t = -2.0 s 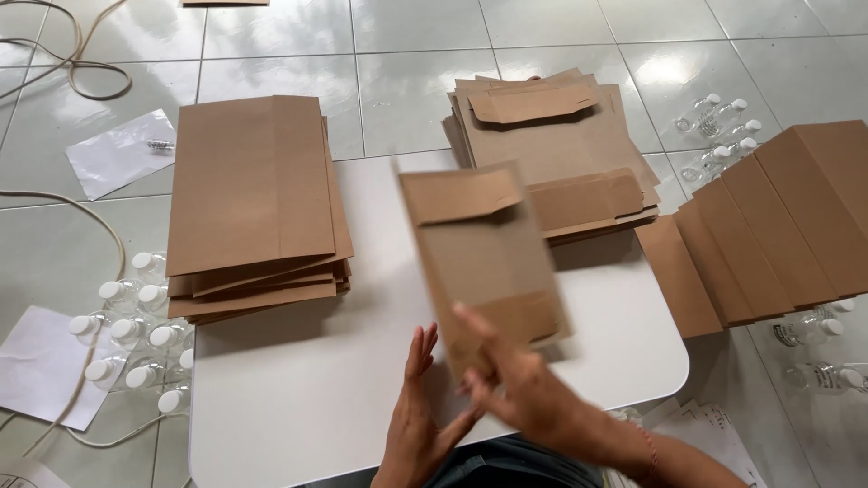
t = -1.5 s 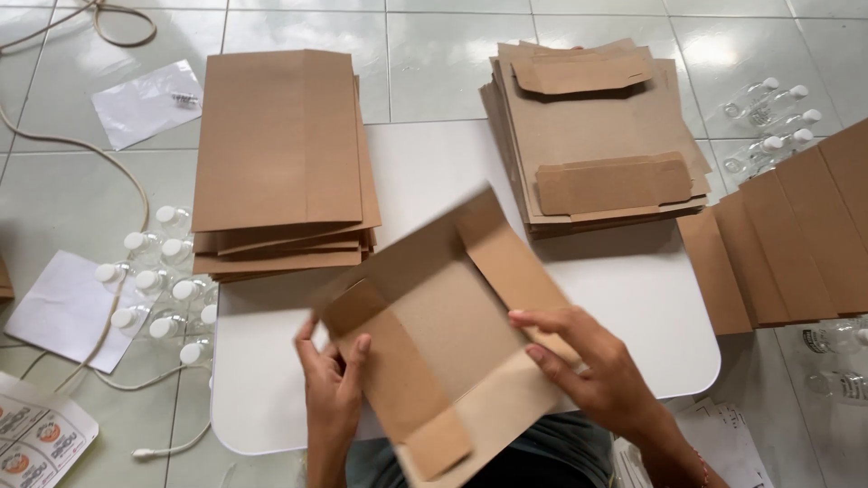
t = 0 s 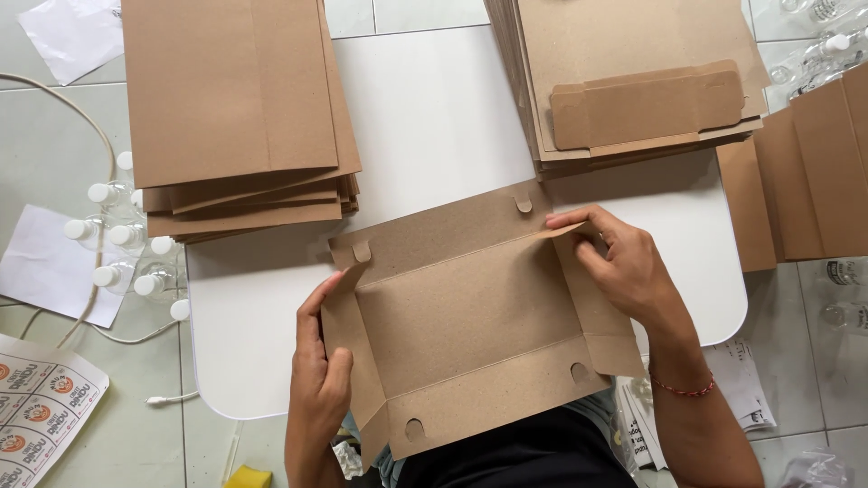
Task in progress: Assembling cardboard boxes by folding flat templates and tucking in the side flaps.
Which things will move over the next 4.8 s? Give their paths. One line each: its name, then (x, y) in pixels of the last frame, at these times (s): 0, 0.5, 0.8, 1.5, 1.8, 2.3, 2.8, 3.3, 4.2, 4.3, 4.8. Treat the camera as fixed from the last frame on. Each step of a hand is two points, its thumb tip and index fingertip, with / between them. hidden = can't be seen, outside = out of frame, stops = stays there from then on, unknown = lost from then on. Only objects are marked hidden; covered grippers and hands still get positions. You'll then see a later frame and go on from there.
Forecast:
brown cardboard tray template: (471, 314) (474, 315) (470, 315) (468, 314) (468, 301) (460, 293) (460, 297) (454, 307) (454, 316) stops
left hand: (338, 357)/(336, 279) (356, 305)/(364, 265) (371, 383)/(375, 331) (345, 420)/(325, 418) (326, 397)/(317, 398) (369, 390)/(371, 364) (339, 264)/(348, 224) (347, 268)/(360, 249) (354, 267)/(347, 265) stops
right hand: (592, 249)/(550, 228) (555, 238)/(533, 230) (606, 311)/(565, 281) (639, 349)/(628, 348) (656, 333)/(628, 332) (589, 336)/(574, 332) (560, 225)/(541, 198) (509, 248)/(494, 203) (356, 252)/(385, 254) (351, 253)/(384, 256) (361, 256)/(380, 261)

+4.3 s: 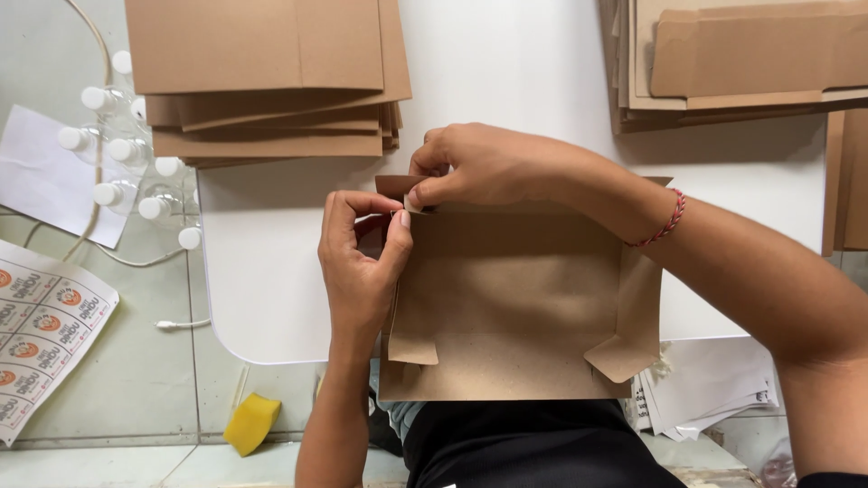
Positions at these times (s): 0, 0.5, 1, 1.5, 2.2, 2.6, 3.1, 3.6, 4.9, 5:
brown cardboard tray template: (515, 282) (512, 285) (513, 283) (517, 296) (497, 263) (473, 274) stops
left hand: (407, 212)/(396, 212) (403, 211)/(392, 211) (398, 207)/(385, 215) (398, 208)/(370, 202) (334, 214)/(325, 194) (583, 304)/(588, 245) (579, 281)/(591, 229) (582, 281)/(588, 227) (584, 287)/(588, 230) (582, 288)/(589, 230)
right hand: (400, 198)/(436, 204) (413, 202)/(432, 210) (407, 195)/(423, 203) (425, 208)/(435, 217) (610, 161)/(586, 138) (602, 198)/(587, 196) (591, 197)/(610, 213) (589, 198)/(599, 212) (592, 204)/(598, 208) (591, 206)/(599, 213)

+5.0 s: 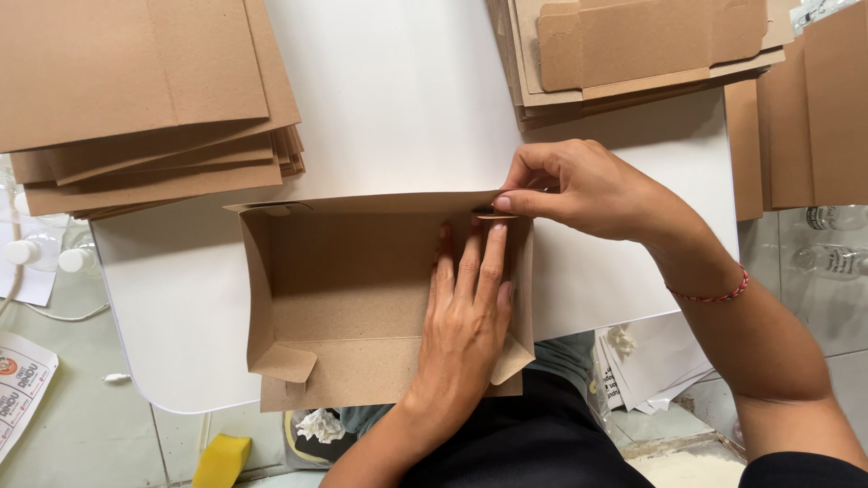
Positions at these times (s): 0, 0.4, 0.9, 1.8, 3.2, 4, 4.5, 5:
brown cardboard tray template: (387, 287) (386, 288) (386, 289) (383, 294) (389, 295) (457, 299) (447, 294) (437, 313)
left hand: (504, 286)/(498, 229) (503, 281)/(496, 230) (506, 281)/(505, 228) (506, 282)/(475, 243) (504, 304)/(479, 253) (225, 375)/(189, 352) (313, 300)/(337, 281) (281, 291)/(298, 274)
right hand: (498, 205)/(509, 209) (496, 203)/(510, 217) (497, 207)/(515, 219) (500, 229)/(513, 234) (539, 237)/(527, 239) outside/(419, 475) (433, 240)/(406, 195) (514, 224)/(524, 232)

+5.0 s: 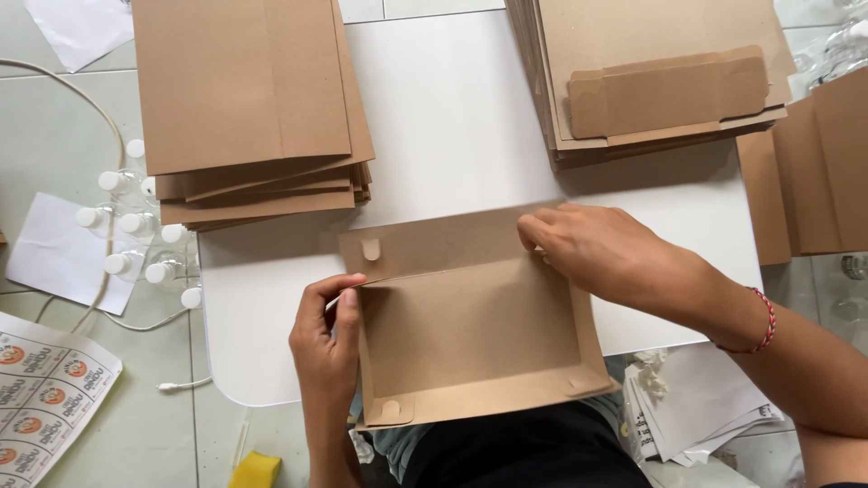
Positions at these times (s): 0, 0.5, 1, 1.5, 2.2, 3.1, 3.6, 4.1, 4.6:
brown cardboard tray template: (477, 323) (513, 326) (510, 328) (511, 317) (519, 317) (524, 321) (528, 322) (467, 280) (440, 312)
left hand: (348, 295)/(361, 282) (414, 279)/(410, 269) (415, 274)/(408, 272) (414, 268)/(407, 271) (415, 270)/(410, 271) (408, 269)/(402, 269) (401, 279)/(404, 262) (332, 264)/(321, 242) (538, 312)/(528, 256)
right hand: (546, 249)/(556, 255) (453, 239)/(459, 226) (411, 266)/(436, 266) (416, 255)/(433, 266) (419, 264)/(434, 265) (426, 280)/(437, 269) (446, 261)/(438, 271) (590, 197)/(547, 189) (537, 241)/(536, 242)

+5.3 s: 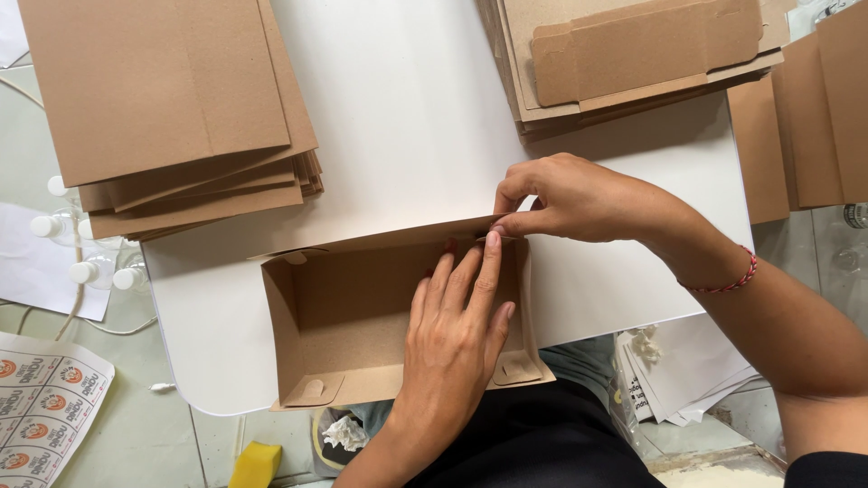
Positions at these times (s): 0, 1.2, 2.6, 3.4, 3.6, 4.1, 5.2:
brown cardboard tray template: (396, 314) (397, 321) (458, 312) (507, 291) (609, 229) (700, 209) (700, 209)
brown cardboard sleeve: (153, 75) (153, 75) (153, 75) (153, 75) (153, 75) (153, 75) (391, 291)
left hand: (506, 301)/(494, 241) (507, 301)/(473, 234) (326, 344)/(312, 289) (345, 339)/(310, 279) (299, 320)/(274, 267) (161, 174)/(194, 82) (229, 371)/(278, 377)
right hand: (494, 230)/(503, 236) (504, 249)/(516, 246) (594, 255)/(570, 169) (621, 258)/(636, 167) (727, 218)/(785, 135) (743, 213)/(807, 144) (446, 316)/(411, 264)

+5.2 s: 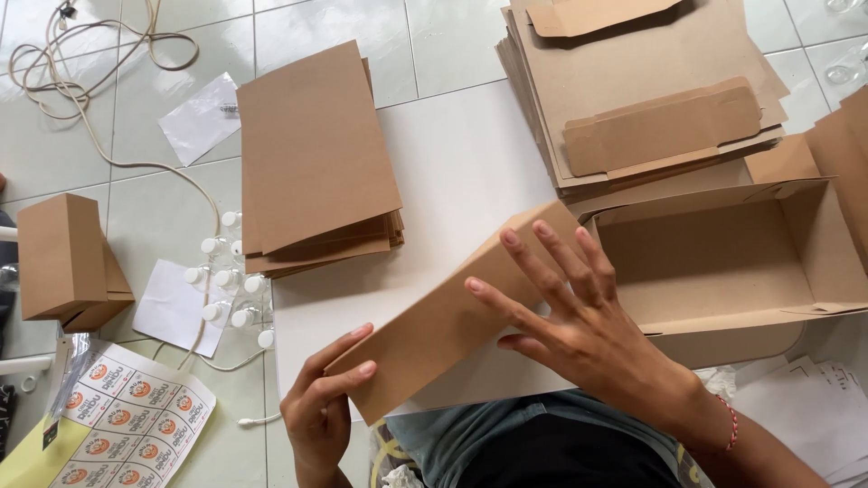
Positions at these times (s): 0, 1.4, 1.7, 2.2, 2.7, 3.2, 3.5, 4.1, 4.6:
brown cardboard tray template: (719, 258) (719, 258) (719, 258) (719, 258) (705, 277) (667, 289) (667, 294) (658, 306) (657, 313)
brown cardboard sleeve: (454, 314) (431, 343) (419, 338) (420, 331) (424, 326) (423, 326) (421, 327) (427, 325) (432, 326)
left hand: (335, 368)/(370, 372) (376, 394)/(317, 331) (456, 413)/(488, 306) (452, 396)/(488, 296) (488, 391)/(490, 275) (488, 391)/(494, 271) (488, 389)/(494, 273) (495, 382)/(499, 273) (494, 398)/(507, 280)
right hand: (498, 339)/(471, 285) (530, 313)/(536, 241) (519, 316)/(526, 247) (541, 356)/(564, 277) (603, 361)/(593, 335) (590, 384)/(550, 345) (554, 271)/(536, 214) (550, 255)/(532, 256) (546, 265)/(527, 256)

